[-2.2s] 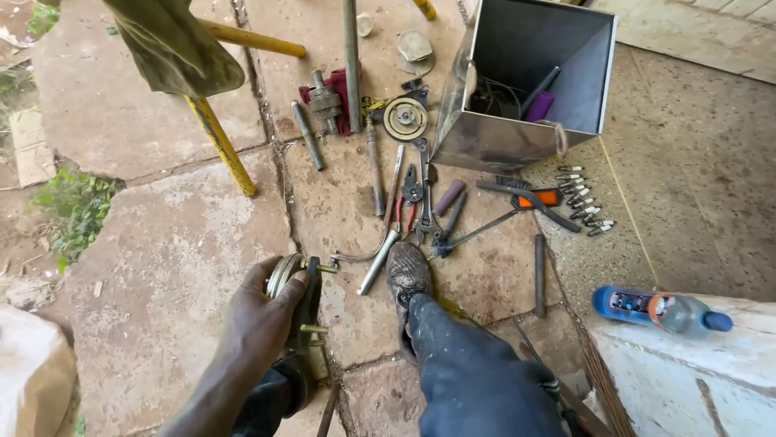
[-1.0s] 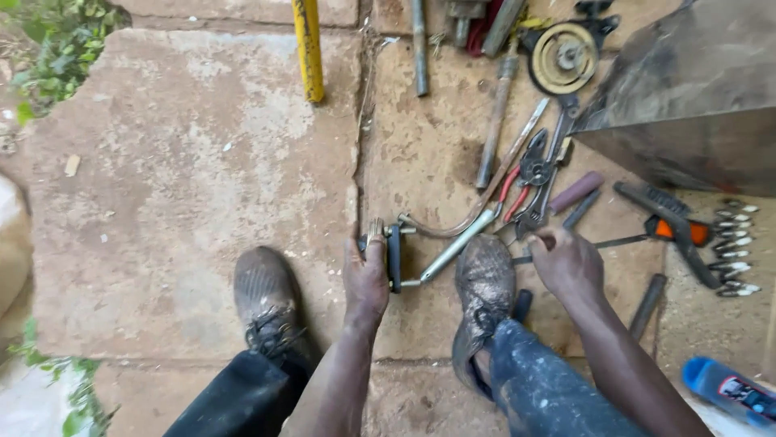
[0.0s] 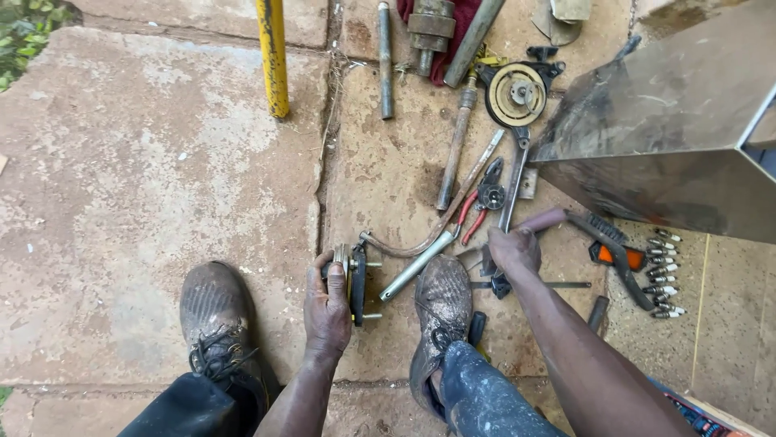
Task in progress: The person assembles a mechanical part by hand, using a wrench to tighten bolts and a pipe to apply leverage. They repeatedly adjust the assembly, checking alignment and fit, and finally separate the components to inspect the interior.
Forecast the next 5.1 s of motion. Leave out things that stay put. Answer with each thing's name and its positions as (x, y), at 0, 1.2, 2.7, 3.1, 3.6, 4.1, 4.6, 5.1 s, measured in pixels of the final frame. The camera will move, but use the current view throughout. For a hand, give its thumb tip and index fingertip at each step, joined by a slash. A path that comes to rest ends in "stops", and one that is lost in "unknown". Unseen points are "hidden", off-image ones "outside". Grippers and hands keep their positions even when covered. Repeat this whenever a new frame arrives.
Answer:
round metal pulley assembly with black square flange and studs: (353, 284) (361, 279) (341, 262) (312, 271) (315, 273) (315, 270) (318, 252) (319, 245)
large adjustable wrench: (509, 204) (377, 320) (351, 288) (329, 280) (334, 278) (333, 283) (339, 267) (337, 264)
left hand: (338, 266)/(335, 252) (342, 266)/(337, 250) (329, 230)/(307, 228) (303, 238)/(297, 244) (306, 236)/(305, 243) (306, 233)/(303, 248) (311, 210)/(301, 231) (312, 206)/(301, 224)
right hand: (491, 234)/(505, 238) (398, 342)/(416, 306) (347, 322)/(359, 316) (330, 322)/(347, 315) (322, 325)/(342, 321) (319, 314)/(339, 314) (321, 307)/(342, 306) (317, 293)/(338, 300)

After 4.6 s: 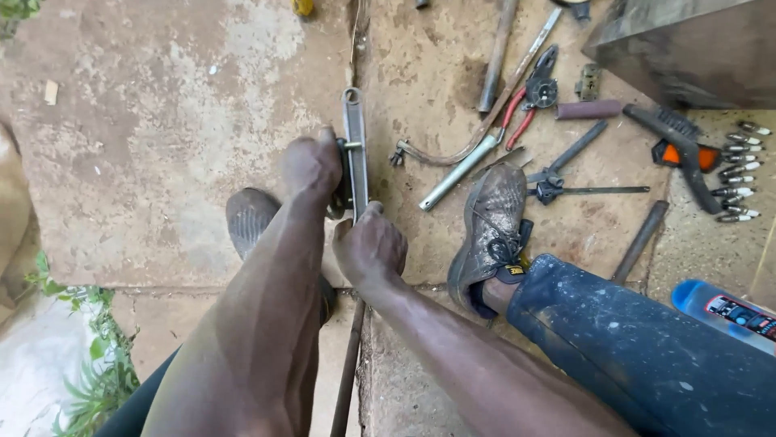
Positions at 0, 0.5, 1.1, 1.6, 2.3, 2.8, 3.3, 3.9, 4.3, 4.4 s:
round metal pulley assembly with black square flange and studs: (339, 176) (340, 170) (324, 176) (323, 165) (327, 146) (320, 152) (299, 161) (290, 159) (297, 169) (298, 173)
large adjustable wrench: (359, 180) (358, 178) (345, 186) (345, 187) (364, 175) (363, 187) (320, 168) (307, 141) (302, 144) (299, 150)
left hand: (329, 131)/(321, 156) (330, 126)/(321, 149) (303, 136)/(296, 155) (297, 120)/(304, 141) (299, 111)/(301, 128) (302, 134)/(299, 131) (259, 115)/(267, 122) (284, 101)/(251, 82) (279, 92)/(261, 105) (273, 92)/(254, 105)
right hand: (343, 224)/(364, 226) (339, 211)/(360, 221) (345, 220)/(361, 218) (351, 223)/(371, 220) (355, 205)/(381, 208) (354, 214)/(379, 228) (317, 210)/(351, 203) (309, 191)/(340, 181) (311, 188)/(340, 173) (311, 187)/(339, 173)

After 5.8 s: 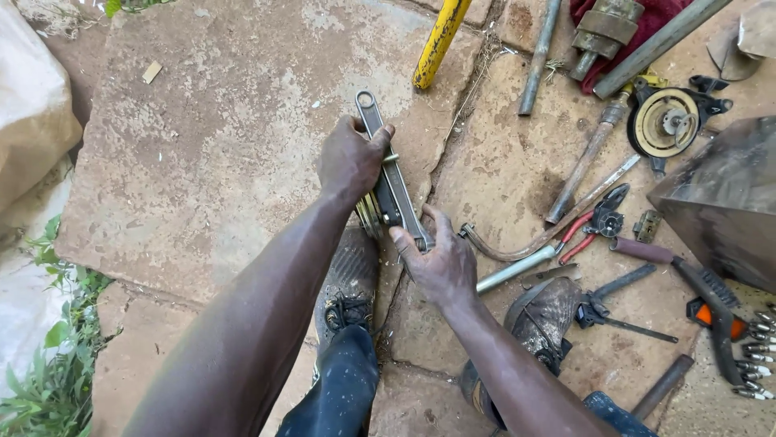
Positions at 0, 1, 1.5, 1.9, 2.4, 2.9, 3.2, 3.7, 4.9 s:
round metal pulley assembly with black square flange and studs: (377, 200) (388, 208) (379, 190) (385, 195) (378, 181) (371, 181) (373, 183) (378, 185) (377, 189)
large adjustable wrench: (398, 185) (426, 240) (428, 223) (424, 216) (405, 184) (408, 200) (395, 207) (394, 219) (394, 228)
left hand: (391, 130)/(369, 132) (427, 155)/(390, 171) (414, 144)/(387, 156) (410, 133)/(383, 144) (399, 117)/(378, 139) (337, 139)/(326, 128) (362, 154)/(355, 139) (386, 140)/(376, 134) (387, 133)/(374, 142)
right hand: (396, 224)/(426, 206) (431, 293)/(451, 287) (431, 271)/(451, 270) (429, 266)/(451, 251) (367, 214)/(421, 187) (364, 217)/(421, 201) (389, 242)/(414, 193) (387, 256)/(409, 217) (376, 261)/(404, 228)

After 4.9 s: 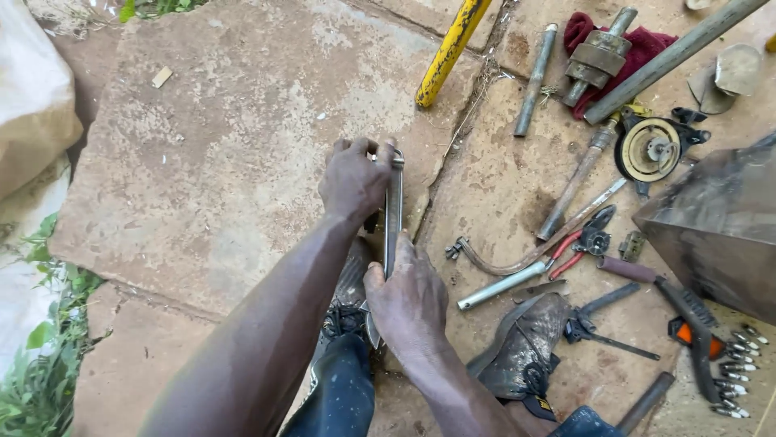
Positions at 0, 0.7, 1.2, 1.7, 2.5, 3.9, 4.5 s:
round metal pulley assembly with black square flange and studs: (376, 200) (350, 206) (369, 204) (386, 203) (378, 198) (388, 168) (388, 168)
large adjustable wrench: (393, 237) (372, 241) (364, 248) (368, 240) (370, 224) (324, 135) (351, 286)
left hand: (388, 147)/(375, 155) (332, 174)/(324, 174) (389, 181)/(364, 165) (395, 177)/(375, 177) (365, 209)/(378, 165) (275, 165)/(275, 133) (320, 303)/(325, 223)
right hand: (376, 268)/(402, 238) (353, 295)/(388, 251) (335, 271)/(384, 246) (330, 277)/(350, 259) (365, 242)/(375, 227) (419, 224)/(412, 216) (341, 277)/(346, 300)

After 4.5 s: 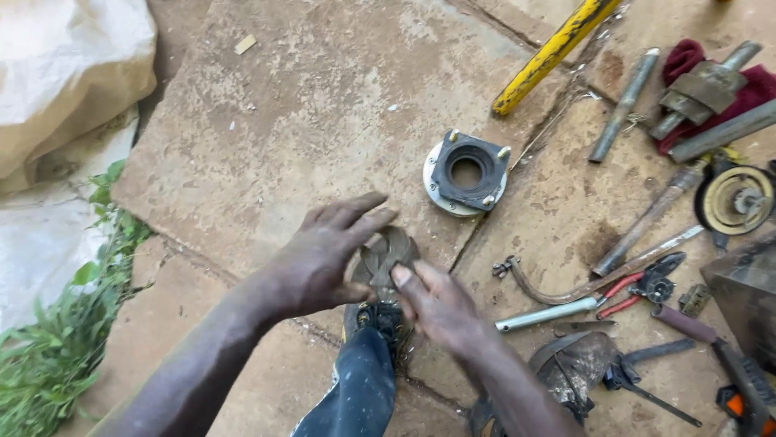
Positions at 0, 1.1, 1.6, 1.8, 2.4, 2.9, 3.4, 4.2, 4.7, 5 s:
large adjustable wrench: (406, 285) (420, 348) (412, 353) (415, 356) (408, 358) (406, 359) (418, 360) (427, 325) (454, 286) (400, 245)
left hand: (378, 298)/(396, 218) (391, 234)/(416, 256) (400, 238)/(418, 255) (403, 235)/(419, 255) (391, 228)/(414, 246) (397, 229)/(414, 248) (409, 225)/(412, 246) (407, 268)/(436, 242) (397, 287)/(395, 265) (352, 275)/(339, 262)
right hand: (399, 274)/(399, 297) (406, 303)/(398, 329) (413, 294)/(392, 327) (405, 301)/(394, 322) (397, 298)/(384, 329) (399, 299)/(386, 341) (397, 296)/(386, 321) (418, 320)/(407, 296) (502, 227)/(490, 239) (495, 173)/(495, 200)

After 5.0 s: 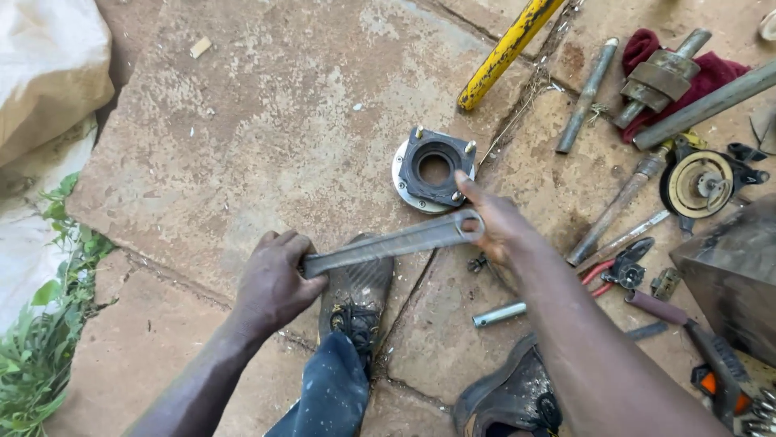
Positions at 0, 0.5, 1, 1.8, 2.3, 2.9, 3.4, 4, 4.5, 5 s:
round metal pulley assembly with black square flange and studs: (434, 169) (413, 196) (399, 211) (396, 212) (398, 210) (394, 210) (394, 204) (380, 191) (381, 185) (383, 193)
large adjustable wrench: (370, 249) (300, 171) (356, 116) (379, 142) (377, 143) (364, 138) (393, 154) (416, 184) (424, 253) (388, 243)
left hand: (322, 281)/(308, 269) (321, 234)/(308, 243) (365, 194)/(353, 173) (386, 209)/(377, 195) (383, 211)/(379, 204) (375, 206)/(372, 206) (380, 226)/(370, 215) (363, 222)/(355, 194) (368, 173)/(363, 152) (378, 183)/(372, 160)
right hand: (460, 172)/(463, 199) (399, 218)/(448, 197) (408, 239)/(416, 196) (428, 165)/(400, 195) (435, 172)/(399, 219) (420, 177)/(395, 204) (426, 154)/(409, 192) (387, 221)/(395, 208) (410, 274)/(403, 270) (375, 268)/(376, 260)

